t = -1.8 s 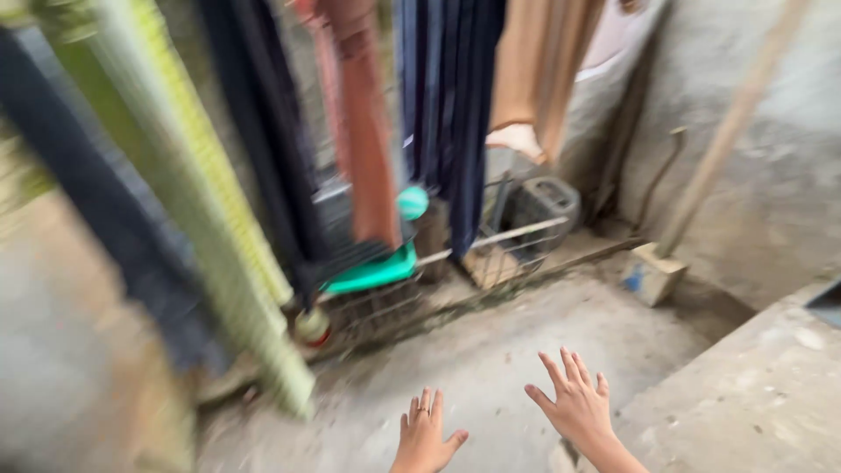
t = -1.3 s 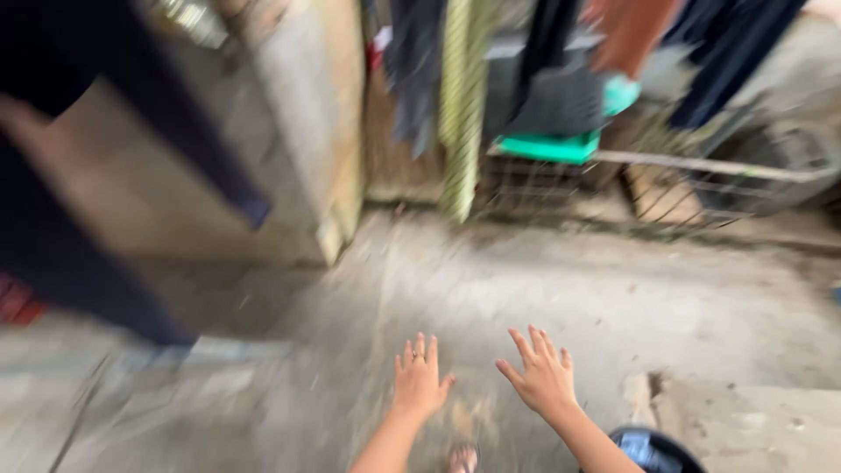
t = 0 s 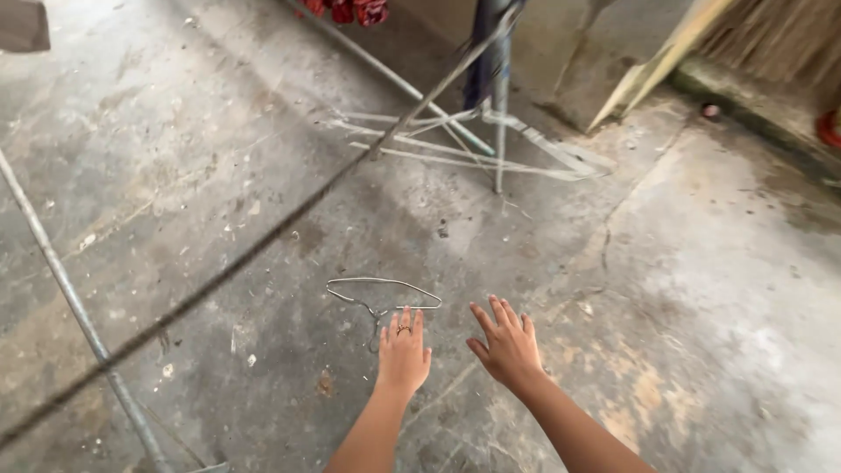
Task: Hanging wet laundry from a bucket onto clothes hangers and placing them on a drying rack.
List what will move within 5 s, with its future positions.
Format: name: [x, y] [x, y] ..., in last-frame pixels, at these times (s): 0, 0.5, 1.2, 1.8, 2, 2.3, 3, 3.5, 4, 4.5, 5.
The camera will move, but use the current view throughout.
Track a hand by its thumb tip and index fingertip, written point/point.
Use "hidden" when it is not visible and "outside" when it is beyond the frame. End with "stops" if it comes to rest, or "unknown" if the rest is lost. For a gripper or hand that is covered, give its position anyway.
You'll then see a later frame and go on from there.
wire clothes hanger: [382, 297] [382, 297] [402, 281] [467, 245] [542, 265] outside hidden hidden hidden outside outside
left hand: [427, 351]/[418, 311] [398, 312]/[398, 291] [391, 319]/[391, 317] [458, 264]/[459, 252] [510, 275]/[516, 265] [678, 316]/[694, 312] outside unknown
right hand: [469, 342]/[474, 303] [463, 321]/[465, 295] [456, 310]/[459, 288] [492, 300]/[507, 262] [540, 315]/[559, 271] [718, 374]/[714, 368] unknown

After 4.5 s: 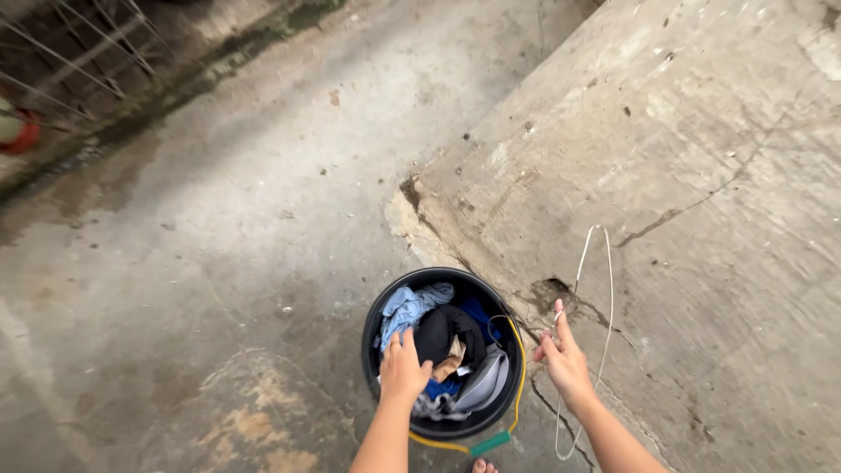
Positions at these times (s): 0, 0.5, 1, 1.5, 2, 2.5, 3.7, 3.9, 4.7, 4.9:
wire clothes hanger: [583, 339] [528, 329] [529, 321] [519, 308] [524, 330] [520, 303] [521, 321] [593, 360] hidden hidden
royal blue long-sleeved shirt: [478, 315] [478, 315] [478, 315] [478, 315] [478, 315] [483, 322] [479, 323] [500, 322] [594, 236] [628, 133]
light blue garment: [410, 307] [458, 358] [468, 386] [454, 373] [458, 356] [476, 378] [472, 395] stops
black garment: [443, 334] [484, 378] [502, 397] stops
left hand: [427, 365]/[406, 329] [459, 405]/[455, 384] [467, 391]/[452, 386] [420, 339]/[416, 333] [443, 397]/[435, 378] [482, 417]/[478, 417] [483, 370]/[447, 307] [481, 364]/[458, 296] [476, 218]/[503, 165] [534, 37]/outside
right hand: [543, 334]/[560, 300] [498, 327]/[505, 293] [484, 337]/[491, 294] [475, 332]/[484, 295] [496, 323]/[494, 333] [488, 332]/[480, 310] [513, 334]/[518, 346] [555, 319]/[536, 325] outside unknown

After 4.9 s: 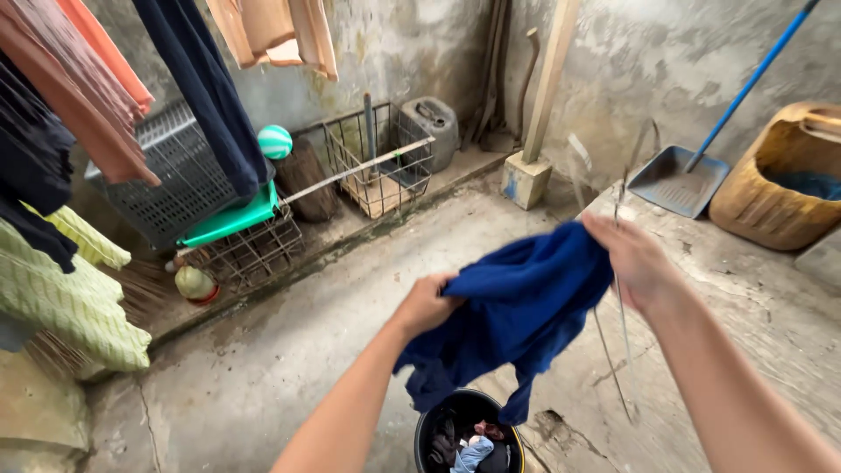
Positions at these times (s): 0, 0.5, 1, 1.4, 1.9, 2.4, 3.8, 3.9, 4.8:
wire clothes hanger: [607, 269] [573, 269] [571, 289] [559, 255] [640, 170] [735, 71] [667, 125] [657, 95] [551, 127]
royal blue long-sleeved shirt: [506, 313] [476, 279] [482, 270] [490, 269] [535, 153] [548, 228] [541, 249] [549, 241] [494, 265]
left hand: [463, 295]/[471, 281] [456, 166]/[468, 170] [491, 128]/[503, 135] [476, 150]/[485, 154] [462, 331]/[454, 282] [476, 173]/[484, 169] [478, 208]/[479, 182] [460, 189]/[461, 183] [559, 78]/[542, 71]
right hand: [591, 216]/[576, 226] [540, 211]/[527, 222] [532, 257]/[557, 203] [510, 218]/[509, 212] outside [661, 79]/[675, 73] [616, 29]/[618, 69] [622, 9]/[636, 55] [550, 176]/[547, 174]

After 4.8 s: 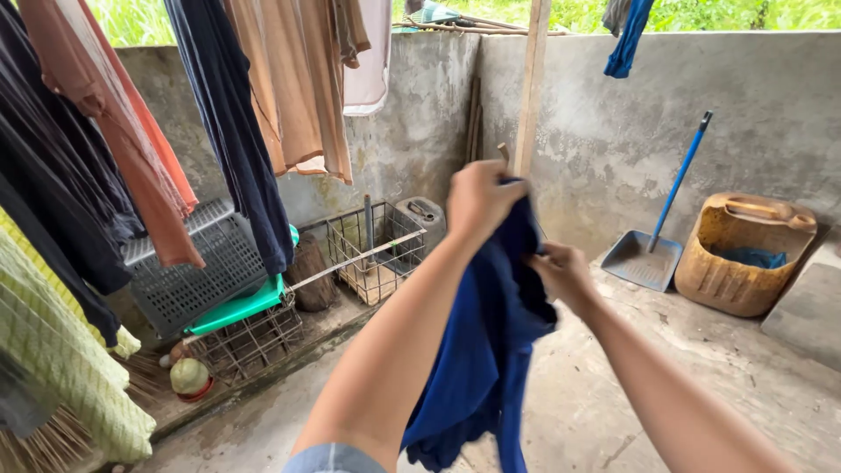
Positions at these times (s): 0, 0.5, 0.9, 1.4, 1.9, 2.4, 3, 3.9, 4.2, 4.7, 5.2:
wire clothes hanger: [519, 219] [484, 231] [548, 212] [547, 239] [556, 176] [496, 263] [469, 183] [505, 181] [478, 184] [427, 243] [424, 209]
royal blue long-sleeved shirt: [486, 335] [446, 342] [491, 330] [457, 331] [417, 329] [417, 319] [464, 331] [484, 322] [460, 329] [415, 329] [400, 329]
left hand: [519, 185]/[506, 180] [360, 288]/[365, 285] [438, 262]/[441, 266] [452, 169]/[452, 185] [426, 176]/[426, 192] [344, 118]/[344, 144] [367, 216]/[360, 217] [436, 204]/[419, 223] [407, 197]/[389, 214] [343, 199]/[323, 217] [347, 191]/[329, 217]
right hand: [527, 257]/[525, 256] [458, 216]/[455, 222] [525, 193]/[521, 196] [543, 250]/[549, 232] [580, 169]/[569, 213] [458, 247]/[477, 276] [437, 215]/[461, 219] [455, 208]/[485, 217] [454, 197]/[452, 209] [513, 267]/[511, 272] [481, 238]/[477, 237]

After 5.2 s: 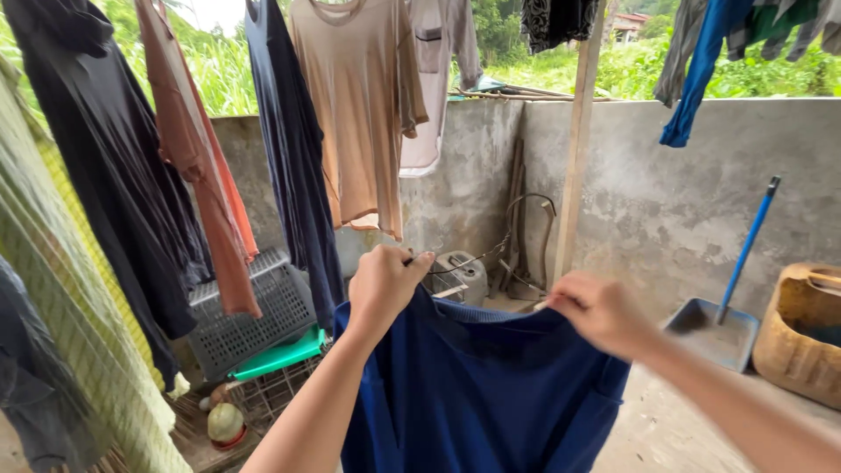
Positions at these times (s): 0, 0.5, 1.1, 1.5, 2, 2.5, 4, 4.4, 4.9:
wire clothes hanger: [499, 269] [521, 290] [527, 185] [612, 164] [557, 228] [559, 205] [510, 198] [518, 181] [486, 138]
royal blue long-sleeved shirt: [480, 392] [492, 393] [581, 345] [600, 344] [584, 330] [566, 331] [556, 349] [544, 318] [504, 241]
left hand: [429, 253]/[409, 277] [455, 270]/[423, 298] [427, 312]/[388, 276] [423, 243]/[433, 238] [474, 270]/[454, 288] [475, 252]/[446, 267] [538, 152]/[530, 155] [547, 140]/[539, 143] [528, 105]/[501, 105]
right hand: [557, 298]/[551, 297] [534, 308]/[542, 320] [567, 179]/[612, 191] [654, 186]/[678, 188] [609, 233]/[628, 233] [602, 220]/[630, 229] [564, 258]/[568, 232] [570, 220]/[584, 215] [532, 151]/[553, 161]

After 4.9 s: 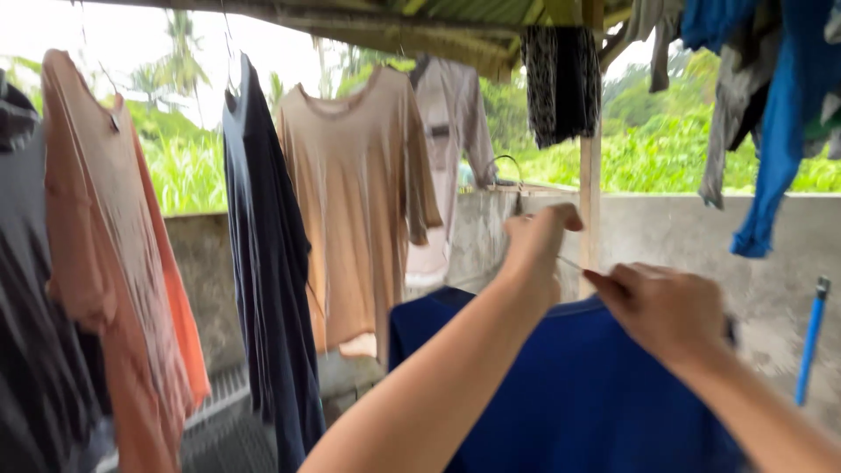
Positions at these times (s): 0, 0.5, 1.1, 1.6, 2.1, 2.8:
wire clothes hanger: [526, 256] [529, 117] [512, 83] [488, 52] [464, 20] [412, 33]
royal blue long-sleeved shirt: [565, 394] [565, 253] [569, 187] [554, 174] [541, 161] [497, 178]
pale lilac button-up shirt: [444, 158] [444, 158] [444, 158] [434, 114] [410, 129] [387, 103]
left hand: [580, 221]/[536, 217] [466, 185]/[462, 169] [484, 129]/[460, 97] [465, 118]/[462, 107] [434, 146]/[433, 142] [420, 119]/[416, 107]
right hand: [591, 275]/[616, 287] [583, 111]/[614, 112] [547, 65]/[569, 57] unknown

